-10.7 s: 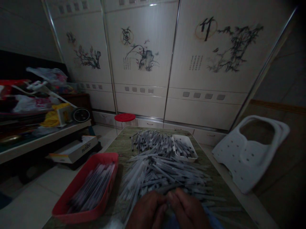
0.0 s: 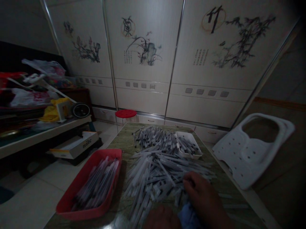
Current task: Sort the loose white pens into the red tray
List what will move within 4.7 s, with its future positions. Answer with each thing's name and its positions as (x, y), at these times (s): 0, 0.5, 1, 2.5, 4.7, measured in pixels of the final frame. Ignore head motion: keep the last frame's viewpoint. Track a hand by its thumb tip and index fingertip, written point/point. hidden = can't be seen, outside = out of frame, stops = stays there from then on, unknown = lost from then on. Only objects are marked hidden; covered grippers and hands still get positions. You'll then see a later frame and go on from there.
translucent white pen: hidden hidden hidden (141, 185) (163, 196)
right hand: (187, 182)/(185, 184) (176, 188)/(176, 190) (184, 192)/(184, 195) (181, 183)/(178, 185) (177, 206)/(183, 212)

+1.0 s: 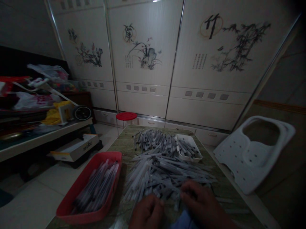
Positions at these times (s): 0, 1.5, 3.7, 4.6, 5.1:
translucent white pen: hidden (141, 189) (163, 200) (145, 189) (141, 188)
left hand: (164, 202)/(161, 216) (145, 185)/(145, 186) (163, 192)/(161, 197) (145, 187)/(145, 188) unknown
right hand: (183, 195)/(184, 199) (181, 186)/(178, 189) (176, 210)/(183, 216) (190, 197)/(183, 197) (179, 199)/(172, 198)

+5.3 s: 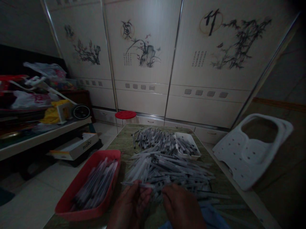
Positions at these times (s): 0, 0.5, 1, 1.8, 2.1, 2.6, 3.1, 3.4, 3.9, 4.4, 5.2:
translucent white pen: (138, 184) (136, 185) (136, 185) (143, 187) (147, 188) (151, 189) (150, 188) (148, 188) (149, 189) stops
left hand: (140, 184)/(140, 184) (138, 184)/(138, 184) (138, 185)/(138, 185) (145, 185)/(143, 187) (147, 185)/(146, 188) (151, 187)/(150, 189) (149, 185)/(148, 188) (148, 186)/(147, 188) (151, 185)/(148, 190) (153, 184)/(149, 190) (154, 184)/(152, 190)
right hand: (168, 196)/(162, 197) (164, 193)/(161, 196) (163, 193)/(161, 198) (165, 192)/(164, 190) (167, 196)/(166, 195) (168, 200)/(168, 199) (166, 193)/(169, 193) (167, 195)/(170, 194) (166, 196)/(166, 196) (168, 198)/(167, 197) (168, 191)/(167, 204)

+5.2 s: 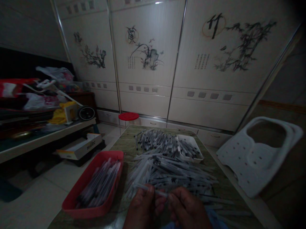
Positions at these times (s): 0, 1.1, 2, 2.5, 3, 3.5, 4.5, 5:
left hand: (156, 186)/(154, 191) (157, 186)/(155, 190) (157, 186)/(155, 190) (157, 186)/(155, 190) (158, 187)/(156, 190) (159, 188)/(157, 190) (178, 207)/(177, 210) (171, 204)/(173, 206)
right hand: (169, 193)/(169, 206) (173, 198)/(175, 211) (173, 200)/(175, 214) (174, 198)/(172, 205) (175, 195)/(179, 215) (176, 195)/(177, 218) (230, 182)/(226, 194) (233, 183)/(229, 195)

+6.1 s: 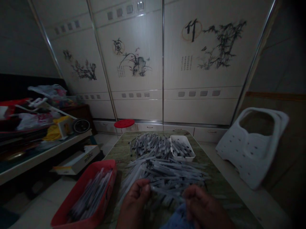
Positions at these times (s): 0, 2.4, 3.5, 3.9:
translucent white pen: (155, 189) (90, 173) hidden hidden
left hand: (150, 185)/(150, 185) (96, 181)/(95, 183) (113, 185)/(112, 189) (156, 205)/(158, 207)
right hand: (185, 198)/(184, 204) (184, 223)/(177, 208) (245, 196)/(232, 191) (258, 196)/(247, 202)

